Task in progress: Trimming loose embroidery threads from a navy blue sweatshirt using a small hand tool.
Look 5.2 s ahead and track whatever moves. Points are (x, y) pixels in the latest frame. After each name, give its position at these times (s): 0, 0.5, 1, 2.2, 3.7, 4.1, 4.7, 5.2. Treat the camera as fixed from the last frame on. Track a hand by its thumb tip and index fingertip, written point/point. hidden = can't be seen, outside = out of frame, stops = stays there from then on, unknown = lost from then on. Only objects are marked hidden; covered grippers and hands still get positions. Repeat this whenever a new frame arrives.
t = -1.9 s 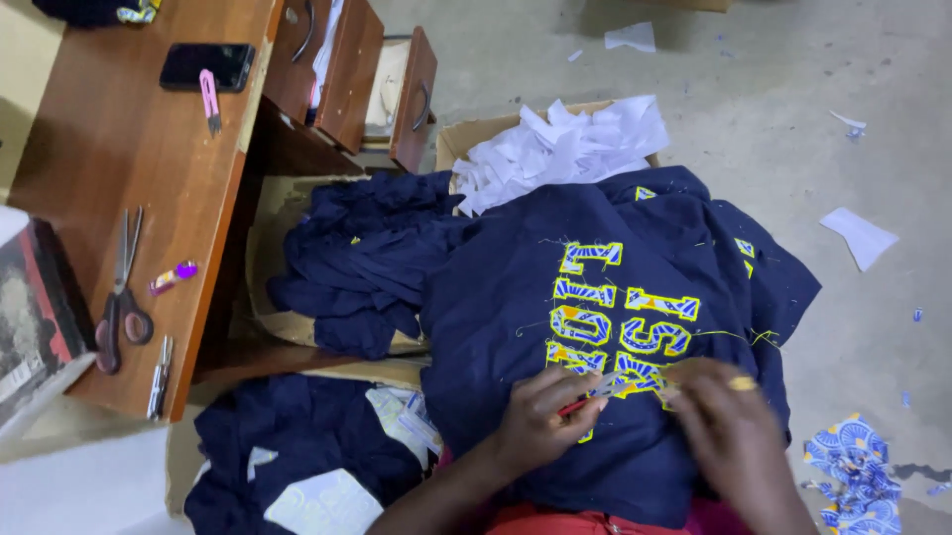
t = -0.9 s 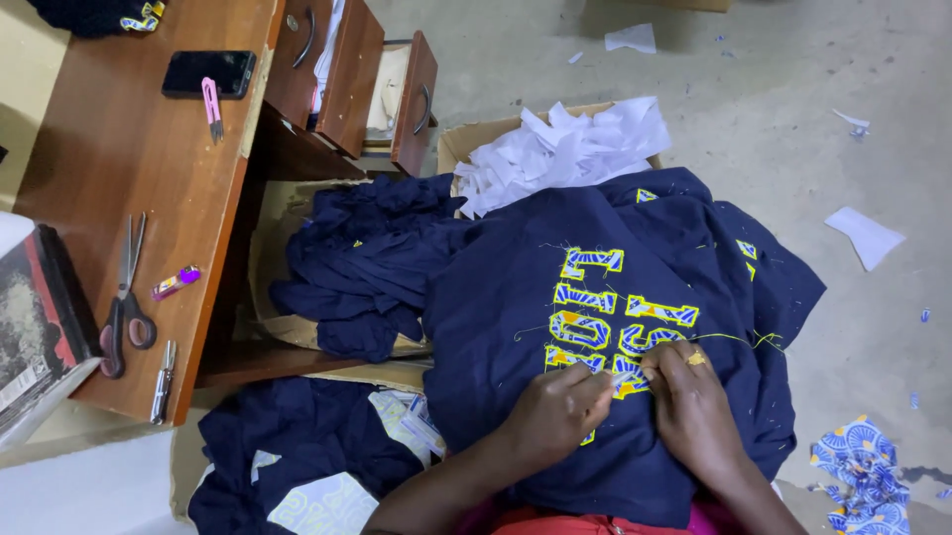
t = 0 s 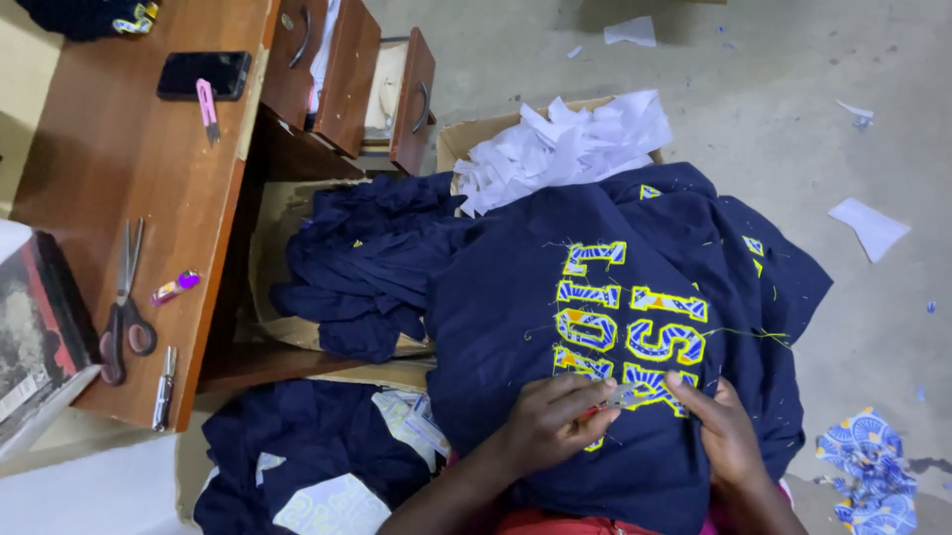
small metal thread snips with red handle: (613, 398) (618, 404) (633, 399) hidden (617, 348) (606, 354) (618, 361) (617, 361)
left hand: (616, 410)/(611, 387) (616, 413)/(615, 397) (624, 409)/(627, 392) (525, 291)/(519, 253) (612, 356)/(635, 352) (600, 356)/(611, 341) (611, 357)/(623, 353) (608, 358)/(622, 355)
right hand: (667, 376)/(660, 352) (675, 370)/(666, 355) (674, 367)/(660, 355) (715, 336)/(685, 341) (677, 350)/(670, 332) (675, 352)/(672, 332) (671, 358)/(674, 333) (673, 362)/(679, 332)

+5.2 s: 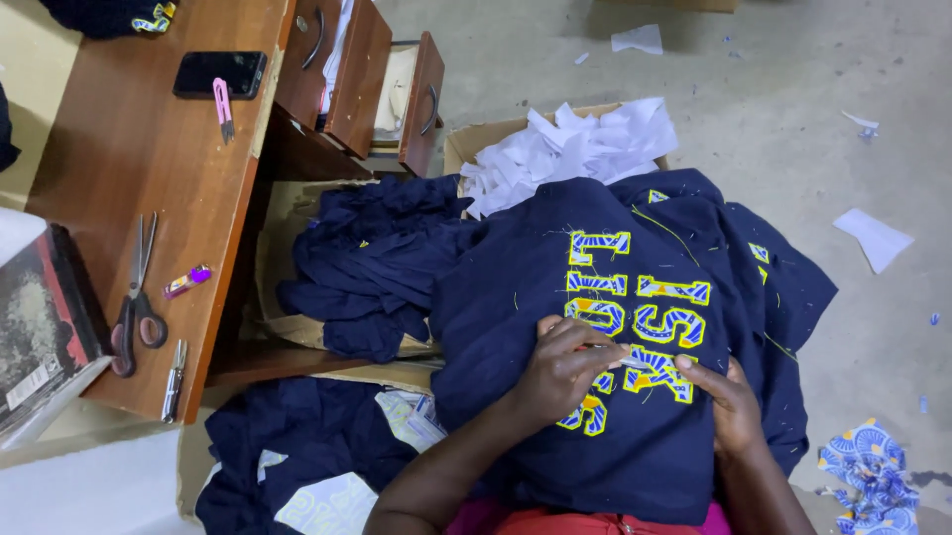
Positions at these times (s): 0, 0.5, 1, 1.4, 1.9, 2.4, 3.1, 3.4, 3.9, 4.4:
small metal thread snips with red handle: (623, 358) (597, 371) (595, 373) (597, 373) (603, 372) (613, 378) (608, 370) (603, 372) (614, 380) (612, 371)
left hand: (614, 356)/(629, 352) (592, 382)/(603, 362) (590, 384)/(600, 366) (592, 383)/(598, 362) (592, 382)/(606, 361) (601, 376)/(613, 370) (594, 368)/(607, 361) (591, 381)/(605, 364) (610, 385)/(621, 370) (596, 371)/(614, 366)
right hand: (678, 361)/(684, 333) (688, 354)/(672, 334) (687, 356)/(671, 336) (686, 356)/(671, 334) (686, 355)/(676, 335) (686, 358)/(673, 333) (688, 361)/(673, 334) (690, 359)/(686, 336) (684, 391)/(690, 361) (692, 360)/(685, 338)

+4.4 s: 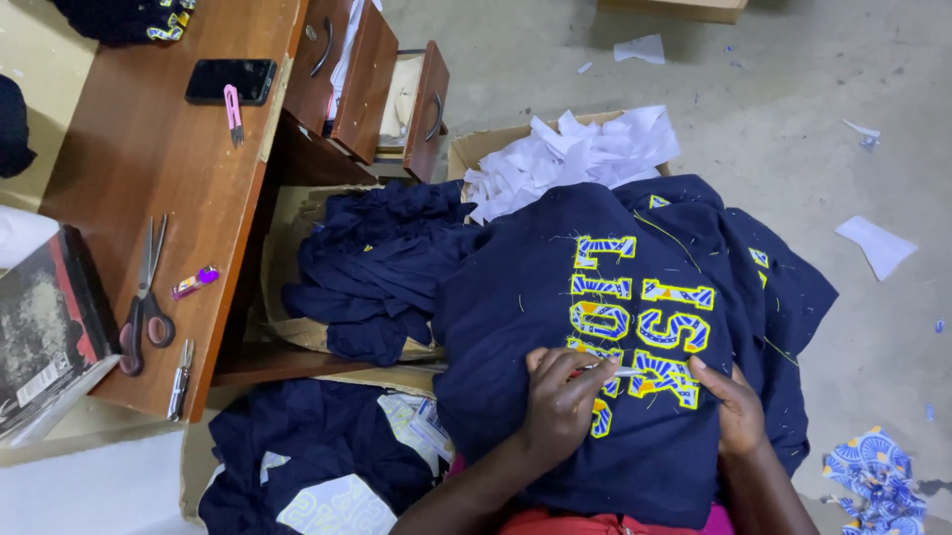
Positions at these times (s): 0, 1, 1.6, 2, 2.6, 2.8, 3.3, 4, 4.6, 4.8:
small metal thread snips with red handle: (616, 370) (624, 380) (623, 378) (625, 375) (627, 375) (628, 374) (625, 380) (638, 383) stops
left hand: (600, 370)/(617, 365) (616, 383)/(629, 377) (611, 377)/(623, 372) (610, 378)/(630, 369) (616, 372)/(630, 367) (615, 372)/(626, 366) (624, 392)/(630, 373) (631, 389)/(647, 378) (634, 389)/(644, 369) (627, 387)/(649, 374)
right hand: (695, 361)/(689, 340) (684, 393)/(692, 363) (692, 360)/(679, 338) (695, 358)/(681, 340) (693, 359)/(676, 339) (693, 360)/(680, 338) (693, 365)/(694, 338) stops

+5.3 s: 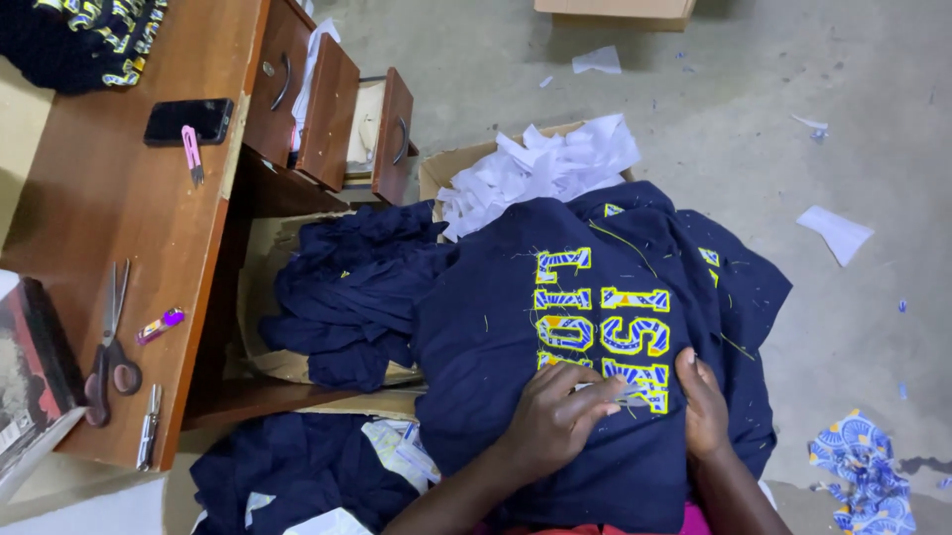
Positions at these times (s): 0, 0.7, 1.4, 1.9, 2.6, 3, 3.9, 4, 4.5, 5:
navy sweatshirt with ISK LIONS lettering: (577, 355) (576, 355) (574, 355) (577, 354) (578, 354) (579, 358) (579, 351) (576, 352) (575, 342) (560, 346)
small metal thread snips with red handle: (619, 388) (589, 363) (599, 385) (598, 382) (604, 348) (589, 335) (585, 330) (566, 322) (605, 409) (625, 456)
left hand: (614, 404)/(621, 383) (581, 373)/(589, 359) (589, 388)/(602, 382) (595, 393)/(599, 373) (585, 354)/(603, 344) (579, 347)/(579, 324) (576, 348)/(576, 322) (564, 333)/(566, 310) (593, 423)/(603, 400) (616, 465)/(629, 441)
right hand: (686, 348)/(646, 350) (686, 349)/(648, 341) (679, 348)/(648, 342) (684, 363)/(660, 347) (648, 373)/(651, 338) (658, 395)/(649, 353) (659, 357)/(633, 343) (654, 351)/(636, 348) (652, 350)/(646, 327) (644, 335)/(617, 333)

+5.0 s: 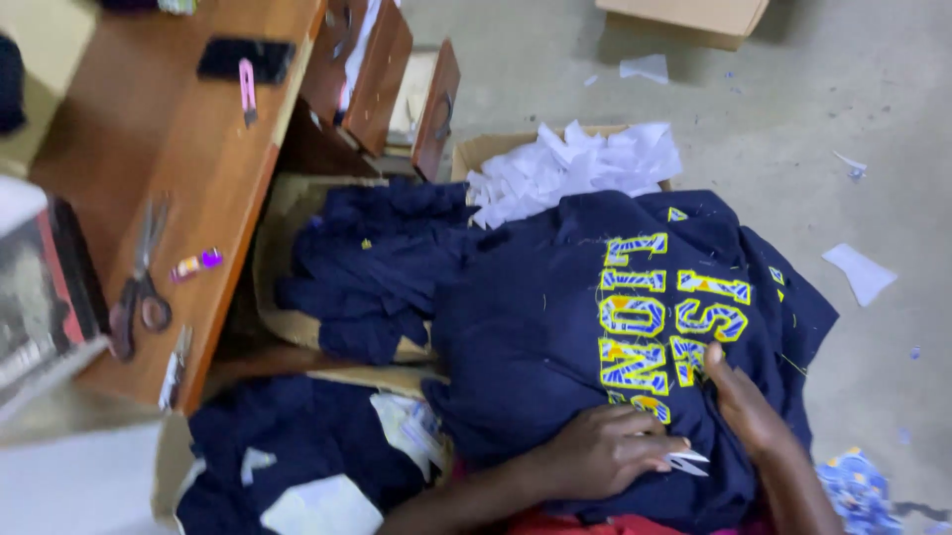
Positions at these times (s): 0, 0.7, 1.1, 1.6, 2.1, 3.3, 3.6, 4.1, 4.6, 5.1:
small metal thread snips with red handle: (678, 459) (582, 343) (601, 411) (622, 436) (602, 420) (587, 430) (595, 443) stops
left hand: (667, 467)/(685, 445) (582, 355)/(581, 328) (591, 424)/(595, 401) (615, 449)/(615, 422) (587, 427)/(597, 411) (580, 446)/(579, 418) (593, 457)/(587, 434) stops
right hand: (710, 342)/(670, 337) (689, 353)/(666, 337) (692, 359)/(661, 341) (690, 363)/(658, 351) (685, 366)/(660, 344) (687, 369)/(659, 357) (684, 366)/(654, 351) (685, 370)/(660, 351) (683, 369)/(656, 351) (681, 380)/(656, 358)

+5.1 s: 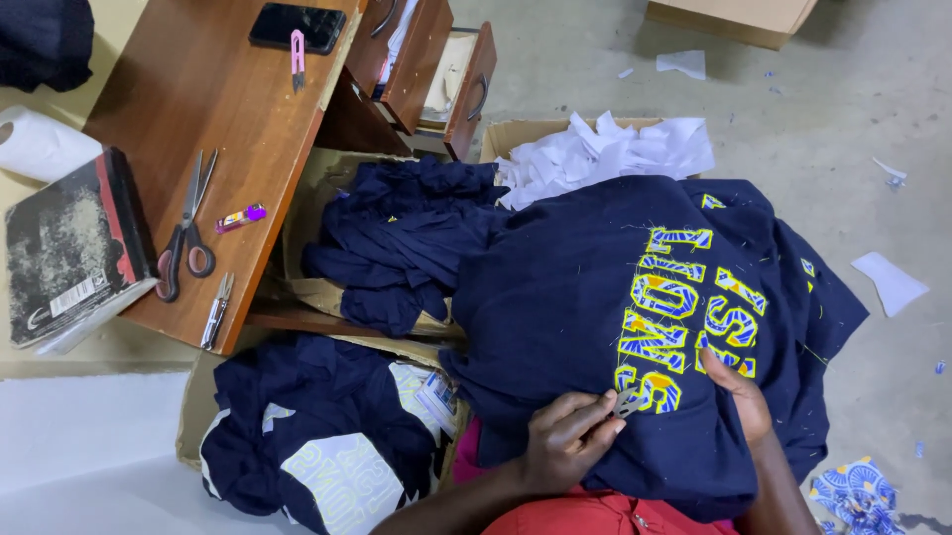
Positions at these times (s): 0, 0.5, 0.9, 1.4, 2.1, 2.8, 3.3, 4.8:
small metal thread snips with red handle: (623, 403) (609, 389) (595, 398) (598, 400) (595, 398) (591, 381) (609, 368) (607, 361)
left hand: (618, 417)/(611, 396) (602, 403)/(605, 385) (592, 410)/(588, 390) (594, 411)/(587, 390) (590, 406)/(587, 392) (590, 389)/(589, 367) (604, 373)/(612, 353) (605, 363)/(605, 346)
right hand: (706, 353)/(680, 334) (708, 351)/(663, 334) (707, 355)/(668, 338) (711, 363)/(668, 349) (710, 363)/(670, 346) (710, 368)/(687, 334) (718, 366)/(678, 346) unknown

